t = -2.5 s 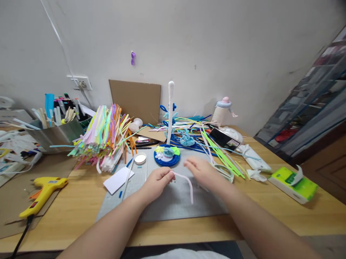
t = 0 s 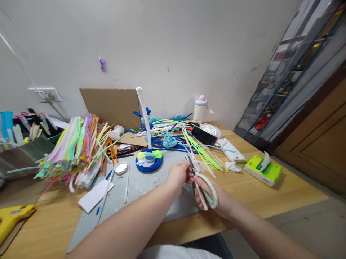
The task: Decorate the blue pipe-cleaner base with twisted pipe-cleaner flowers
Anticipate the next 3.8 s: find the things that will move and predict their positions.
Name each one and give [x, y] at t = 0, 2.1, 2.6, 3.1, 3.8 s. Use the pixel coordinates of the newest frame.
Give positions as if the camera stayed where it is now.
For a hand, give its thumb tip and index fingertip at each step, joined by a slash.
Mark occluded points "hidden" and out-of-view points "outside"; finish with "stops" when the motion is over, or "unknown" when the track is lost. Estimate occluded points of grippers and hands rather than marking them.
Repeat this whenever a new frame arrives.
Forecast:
white-handled scissors: [201, 183] [189, 167] stops
pale pink pipe cleaner: [190, 170] [145, 180] [144, 183] [142, 178] [144, 180]
right hand: [193, 176]/[193, 184] [142, 180]/[147, 182] [140, 184]/[146, 184] [143, 177]/[146, 180] [142, 179]/[146, 182]

